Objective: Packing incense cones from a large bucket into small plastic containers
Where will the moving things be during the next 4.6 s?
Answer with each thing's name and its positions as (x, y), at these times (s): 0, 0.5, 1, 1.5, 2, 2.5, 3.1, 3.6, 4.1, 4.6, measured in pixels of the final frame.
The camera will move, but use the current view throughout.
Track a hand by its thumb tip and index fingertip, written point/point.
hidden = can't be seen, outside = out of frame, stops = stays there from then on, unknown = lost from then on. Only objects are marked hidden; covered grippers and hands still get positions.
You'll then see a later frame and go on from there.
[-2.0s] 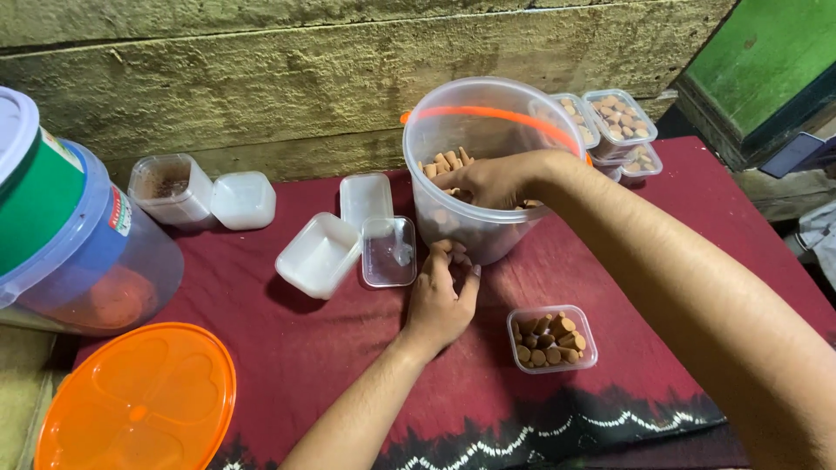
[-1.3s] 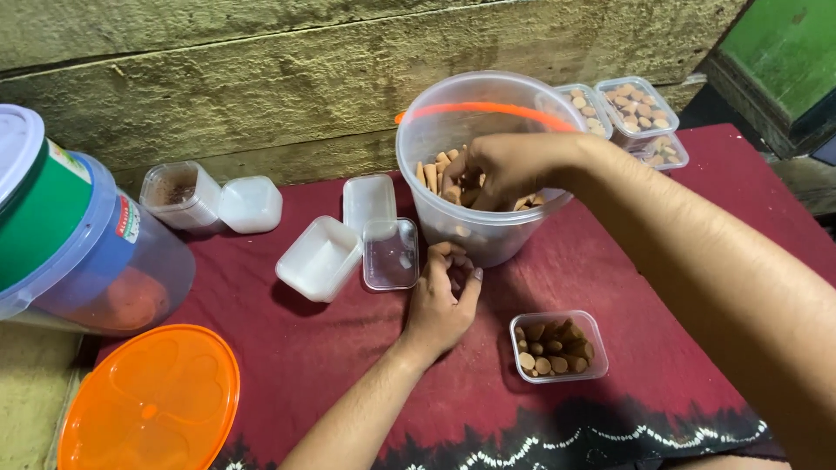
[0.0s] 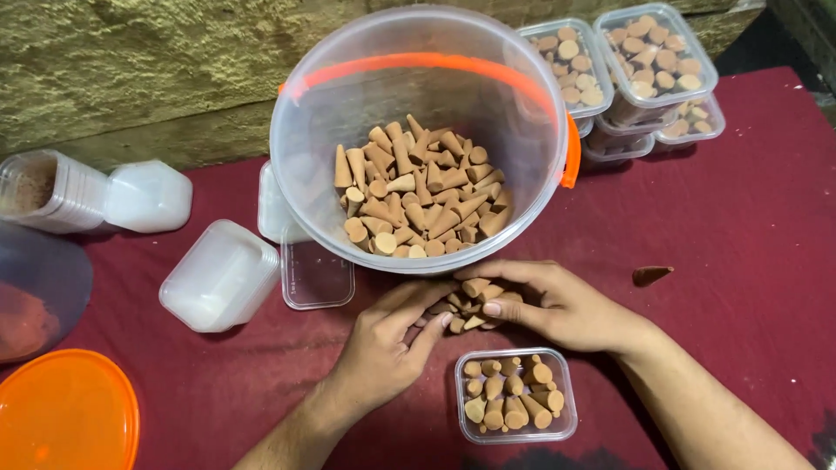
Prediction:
dark brown incense cone: hidden (515, 296) (519, 299) (662, 221) (740, 194) (672, 283) stops
tan incense cone: hidden hidden (480, 279) (480, 279) (480, 279) (480, 279) (480, 279) (482, 281) (512, 276) (497, 390)
left hand: (447, 317)/(450, 286) (449, 319)/(457, 293) (441, 317)/(451, 295) (441, 319)/(452, 296) (433, 316)/(449, 296) (436, 320)/(451, 296) (447, 333)/(461, 300) (455, 334)/(464, 319) (451, 325)/(458, 308) (449, 322)/(457, 304)
right hand: (485, 309)/(457, 274) (491, 304)/(483, 292) (517, 316)/(506, 284) (656, 236)/(666, 194) (734, 211)/(732, 179) (666, 291)/(695, 264) (780, 300)/(791, 290) (496, 303)/(484, 274) (528, 293)/(527, 278) (519, 393)/(514, 389)

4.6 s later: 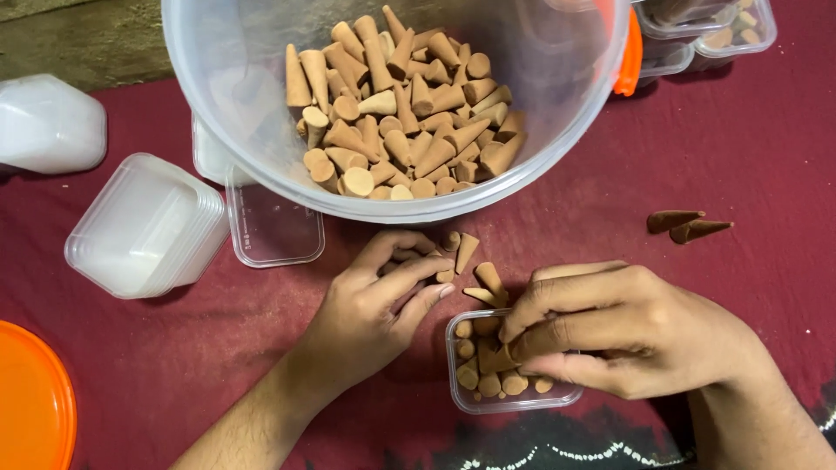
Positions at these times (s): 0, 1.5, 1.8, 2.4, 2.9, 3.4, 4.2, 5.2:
tan incense cone: (444, 275) (443, 285) (465, 326) (462, 320) (459, 312) (466, 322) (476, 341) (487, 332)
slender tan incense cone: hidden hidden hidden (579, 319) (488, 334) (499, 327) (499, 336) (500, 328)
left hand: (440, 281)/(450, 259) (453, 300)/(447, 283) (469, 342)/(464, 323) (460, 336)/(458, 331) (444, 329)/(459, 314) (460, 333)/(469, 324) (472, 347)/(474, 350) (483, 352)/(482, 353)
right hand: (533, 371)/(523, 363) (501, 313)/(500, 282) (503, 338)/(485, 316) (590, 314)/(581, 294) (501, 352)/(484, 340) (510, 354)/(483, 342) (511, 359)/(502, 340) (520, 354)/(497, 326)

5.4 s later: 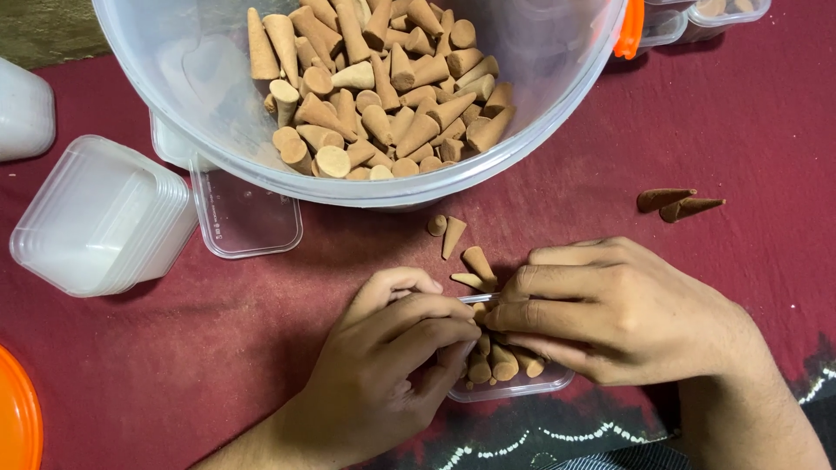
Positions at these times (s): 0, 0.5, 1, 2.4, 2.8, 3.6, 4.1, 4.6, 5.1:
slender tan incense cone: (490, 315) (495, 313) (495, 312) (507, 313) (507, 313) (507, 313) hidden hidden hidden
left hand: (473, 335)/(475, 333) (467, 329)/(479, 325) (455, 346)/(484, 318) (460, 325)/(464, 289) (461, 327)/(465, 292) (410, 287)/(430, 278) (390, 280)/(415, 272) (405, 269)/(416, 275) (420, 273)/(422, 252)
right hand: (510, 345)/(490, 319) (516, 342)/(495, 312) (515, 342)/(500, 315) (535, 325)/(507, 283) (531, 328)/(499, 295) (657, 166)/(657, 151) (381, 121)/outside (323, 110)/(320, 4) (307, 124)/(276, 52)

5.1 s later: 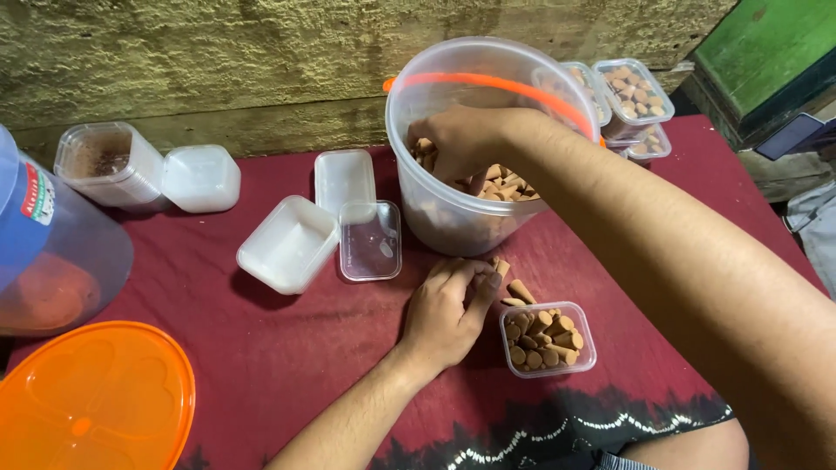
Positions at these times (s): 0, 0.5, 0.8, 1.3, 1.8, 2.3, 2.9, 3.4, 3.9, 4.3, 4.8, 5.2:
handful of incense cones: hidden (436, 154) (472, 131) (529, 121) (629, 236) (533, 264) (519, 277) (518, 280) (516, 270) stops
pale incense cone: hidden hidden hidden hidden hidden hidden (531, 270) (532, 262) (537, 251) (540, 247) (547, 265) (555, 323)
left hand: (499, 274)/(491, 271) (489, 283)/(486, 269) (489, 288)/(487, 272) (491, 289)/(488, 275) (490, 286)/(489, 273) (495, 287)/(491, 268) (498, 293)/(505, 269) (509, 299)/(501, 280) (505, 297)/(508, 288) (505, 303)/(517, 289) (495, 299)/(501, 286) (494, 293)/(491, 283)
right hand: (436, 190)/(410, 156) (437, 182)/(424, 171) (476, 186)/(448, 148) (512, 154)/(487, 120) (626, 256)/(612, 208) (539, 276)/(529, 246) (530, 282)/(520, 258) (537, 267)/(525, 254) (541, 260)/(537, 241) (548, 247)/(543, 239) (556, 262)/(559, 250) (562, 330)/(564, 323)

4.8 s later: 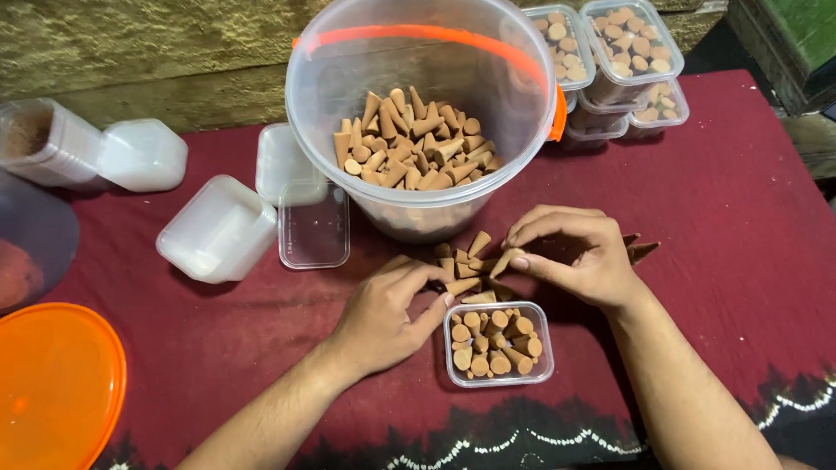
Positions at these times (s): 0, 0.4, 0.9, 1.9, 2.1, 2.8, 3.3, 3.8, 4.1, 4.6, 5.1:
pale incense cone: (506, 261) (498, 332) (475, 334) stops
tan incense cone: (462, 286) (451, 278) (451, 277) (447, 275) (457, 277) (496, 314) (486, 324) stops
left hand: (444, 297)/(451, 282) (440, 292)/(438, 279) (442, 290)/(439, 277) (436, 290)/(434, 274) (445, 290)/(442, 275) (427, 268)/(430, 261) (425, 264)/(426, 254) (427, 266)/(430, 256) (429, 268)/(432, 258) (434, 272)/(437, 257) (438, 277)/(439, 259)
right hand: (508, 260)/(513, 246) (494, 346)/(499, 337) (475, 349)/(479, 338) (498, 317)/(476, 306) (480, 280)/(472, 257) (496, 319)/(490, 304) (489, 337)/(493, 329) (496, 337)/(497, 332) (495, 336)/(496, 329) (494, 248)/(483, 231) (487, 251)/(484, 237)

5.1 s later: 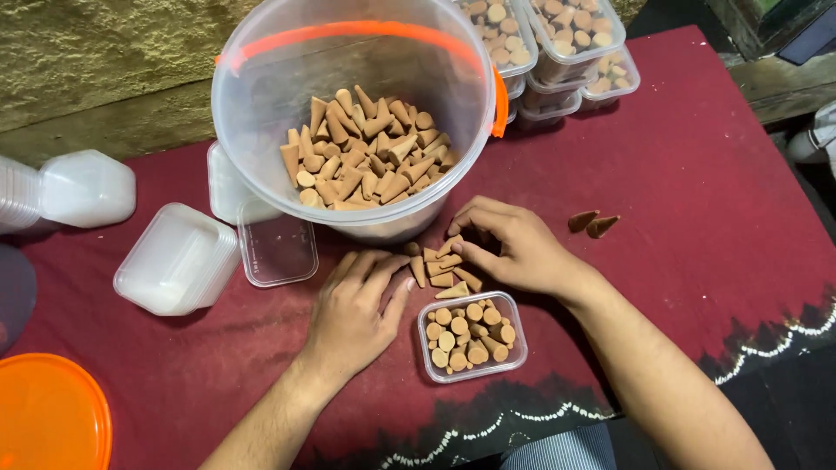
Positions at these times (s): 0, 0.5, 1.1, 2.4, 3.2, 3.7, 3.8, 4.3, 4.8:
tan incense cone: (451, 244) (465, 263) (468, 323) (468, 329) stops
tan incense cone: (451, 261) (451, 261) (451, 261) (457, 264) (490, 311) (492, 315) stops
right hand: (454, 246)/(450, 232) (473, 267)/(475, 252) (474, 344)/(483, 335) (459, 264)/(450, 250) (493, 318)/(495, 318) (485, 325)/(494, 324) (484, 326)/(492, 328) (468, 256)/(467, 242) (484, 292)/(462, 277)

